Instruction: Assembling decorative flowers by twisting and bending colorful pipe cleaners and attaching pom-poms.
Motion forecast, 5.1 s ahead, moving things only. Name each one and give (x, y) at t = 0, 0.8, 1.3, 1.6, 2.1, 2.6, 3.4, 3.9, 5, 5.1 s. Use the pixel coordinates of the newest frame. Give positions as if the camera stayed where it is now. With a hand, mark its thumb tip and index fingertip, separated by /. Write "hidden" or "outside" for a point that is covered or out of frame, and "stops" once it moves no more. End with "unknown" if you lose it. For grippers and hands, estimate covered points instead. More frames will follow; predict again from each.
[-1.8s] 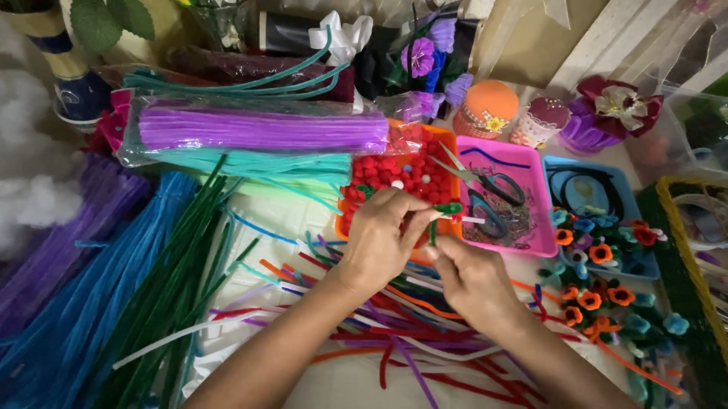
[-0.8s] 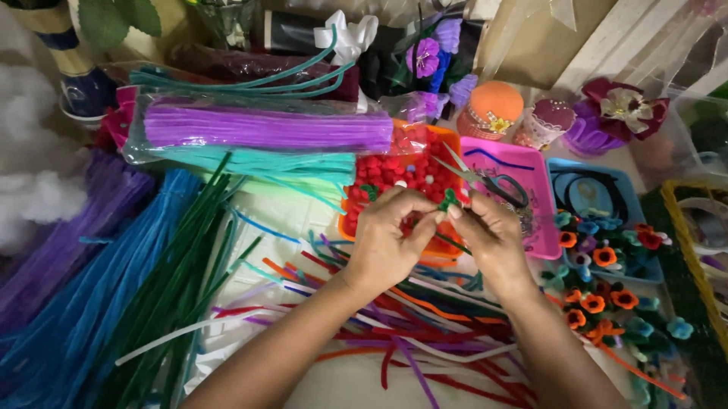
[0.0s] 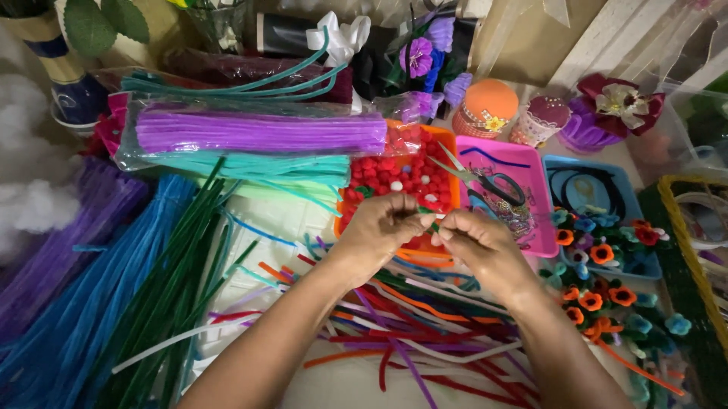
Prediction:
red flower with green stem: (430, 211) (425, 212) (418, 202) (422, 205) (419, 211) (428, 210) (421, 206) (424, 206) (430, 201) (433, 207)
left hand: (429, 220)/(428, 218) (431, 222)/(435, 211) (437, 216)/(426, 205) (442, 223)/(431, 211) (430, 226)/(431, 217) (441, 233)/(432, 220) (438, 223)/(432, 212) (432, 224)/(432, 215) stops
right hand: (442, 236)/(439, 247) (445, 233)/(434, 241) (435, 232)/(424, 233) (436, 235)/(424, 240) (436, 235)/(423, 243) (433, 238)/(419, 242) (432, 233)/(417, 239) (435, 230)/(426, 243) (441, 223)/(430, 207) (451, 217)/(454, 184)

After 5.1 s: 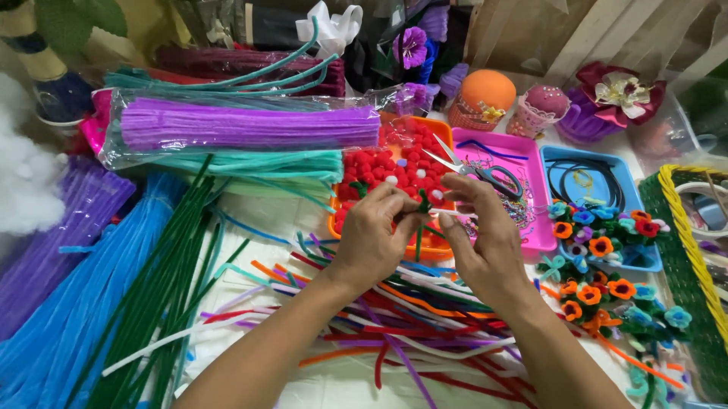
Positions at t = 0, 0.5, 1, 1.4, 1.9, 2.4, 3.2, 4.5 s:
red flower with green stem: (427, 202) (432, 206) (434, 201) (437, 205) (438, 194) (439, 194) (436, 195) (422, 197)
red flower with green stem: hidden hidden hidden hidden hidden (408, 219) (402, 212) (398, 196)
short pale pink pipe cleaner: (448, 212) (452, 213) hidden hidden hidden (415, 210) hidden hidden
left hand: (426, 214)/(419, 211) (432, 220)/(427, 215) (437, 216)/(433, 210) (441, 219)/(441, 203) (434, 209)/(433, 186) (404, 219)/(411, 201) (396, 219)/(398, 208) (414, 203)/(409, 200)
right hand: (445, 213)/(448, 179) (489, 205)/(475, 210) (438, 226)/(421, 234) (445, 219)/(429, 213) (444, 208)/(430, 211) (444, 203)/(433, 210) (439, 199)/(430, 204) (427, 207)/(422, 211)

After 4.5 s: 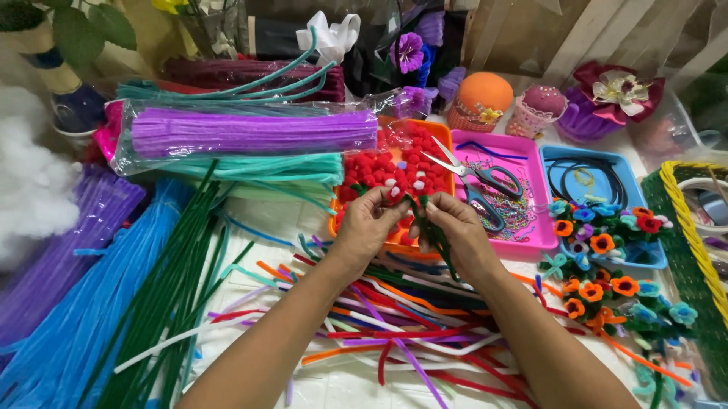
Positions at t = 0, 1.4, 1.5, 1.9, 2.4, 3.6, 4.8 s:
red flower with green stem: (421, 197) (429, 191) (429, 191) (424, 195) (477, 166) (424, 212) (420, 220)
red flower with green stem: (397, 197) (399, 191) (402, 191) (401, 187) (384, 176) hidden hidden
red flower with green leaves and red stem: (359, 189) (359, 189) (359, 189) (359, 189) hidden (363, 189) (401, 222)
short pale pink pipe cleaner: hidden hidden hidden hidden (414, 211) (386, 208) (388, 210)
left hand: (412, 202)/(408, 200) (407, 202)/(410, 195) (412, 206)/(414, 196) (405, 201)/(406, 196) (388, 191)/(392, 184) (371, 205)/(369, 206) (411, 231)/(408, 215)
right hand: (426, 206)/(421, 211) (432, 202)/(425, 208) (430, 203)/(424, 208) (426, 208)/(418, 215) (478, 178)/(467, 183) (429, 216)/(422, 223) (421, 233)/(410, 239)

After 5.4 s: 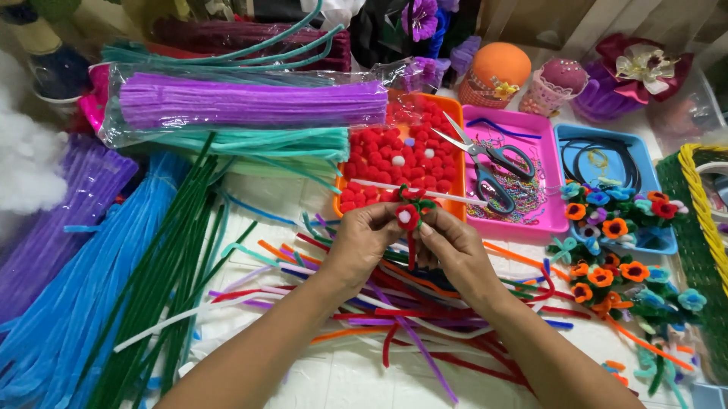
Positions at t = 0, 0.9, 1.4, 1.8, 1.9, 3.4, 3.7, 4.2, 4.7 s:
red flower with green stem: (409, 214) (417, 209) (418, 205) (426, 214) (426, 213) (420, 166) (414, 169) (411, 170) (417, 175)
left hand: (419, 219)/(422, 210) (418, 219)/(423, 205) (424, 223)/(428, 219) (430, 234)/(432, 226) (430, 236)/(431, 228) (421, 183)/(428, 172) (416, 183)/(417, 184) (407, 185)/(402, 189) (425, 190)/(427, 174)
right hand: (421, 228)/(411, 233) (422, 229)/(408, 230) (445, 217)/(451, 197) (447, 215)/(449, 212) (455, 216)/(450, 217) (425, 204)/(422, 188) (433, 205)/(429, 192) (429, 197)/(427, 199) (441, 191)/(439, 200)

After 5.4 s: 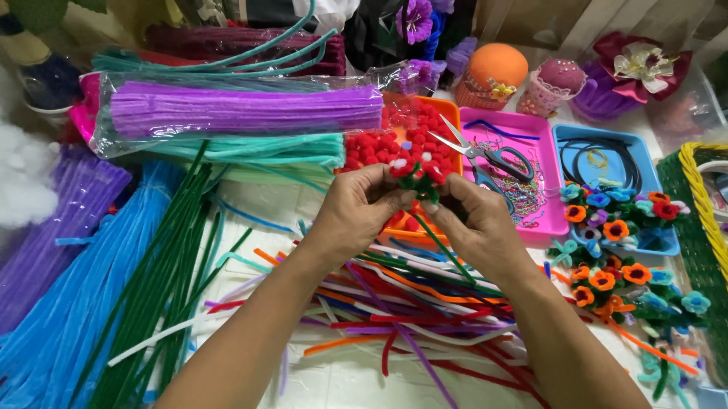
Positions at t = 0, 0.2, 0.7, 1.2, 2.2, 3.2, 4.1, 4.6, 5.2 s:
red flower with green stem: (417, 176) (416, 179) (419, 178) (408, 189) (404, 194) (398, 193) (407, 163) stops
left hand: (423, 193)/(425, 180) (420, 196)/(426, 180) (421, 199)/(422, 184) (397, 192)/(401, 182) (393, 206)/(392, 203) (401, 205)/(398, 213) (409, 192)/(414, 174) (406, 193)/(410, 174) (404, 174)/(407, 175)
right hand: (428, 205)/(427, 210) (433, 203)/(430, 209) (427, 208)/(423, 209) (432, 199)/(426, 209) (424, 206)/(419, 210) (419, 208)/(413, 210) (432, 185)/(426, 186) (425, 192)/(420, 191) (418, 197)/(416, 196)

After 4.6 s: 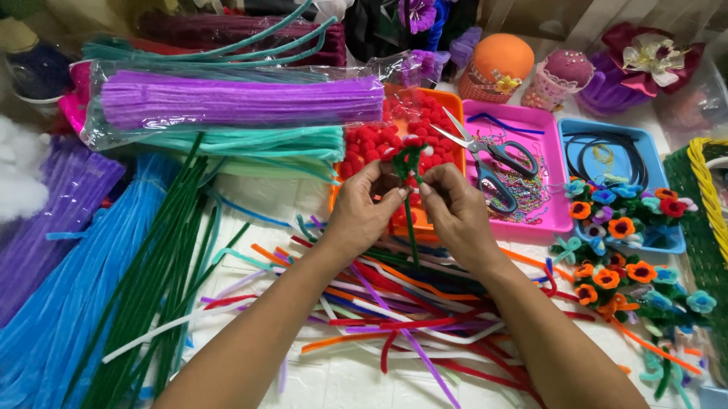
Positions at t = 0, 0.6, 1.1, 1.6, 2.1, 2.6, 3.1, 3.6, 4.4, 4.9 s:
red flower with green stem: (408, 159) (406, 156) (408, 160) (406, 168) (404, 174) (410, 177) (390, 170) (383, 181) (404, 164) (401, 167)
left hand: (406, 189)/(411, 170) (404, 170)/(408, 170) (408, 183)/(412, 173) (417, 187)/(419, 169) (418, 197)/(415, 177) (429, 204)/(424, 181) (410, 199)/(413, 169) (392, 209)/(401, 190) (407, 185)/(405, 168) (411, 189)/(412, 167)
right hand: (426, 188)/(420, 186) (419, 193)/(417, 192) (419, 198)/(415, 192) (422, 202)/(410, 196) (423, 195)/(409, 194) (425, 198)/(413, 200) (433, 188)/(414, 186) (398, 212)/(394, 206) (432, 190)/(427, 169) (425, 194)/(416, 178)

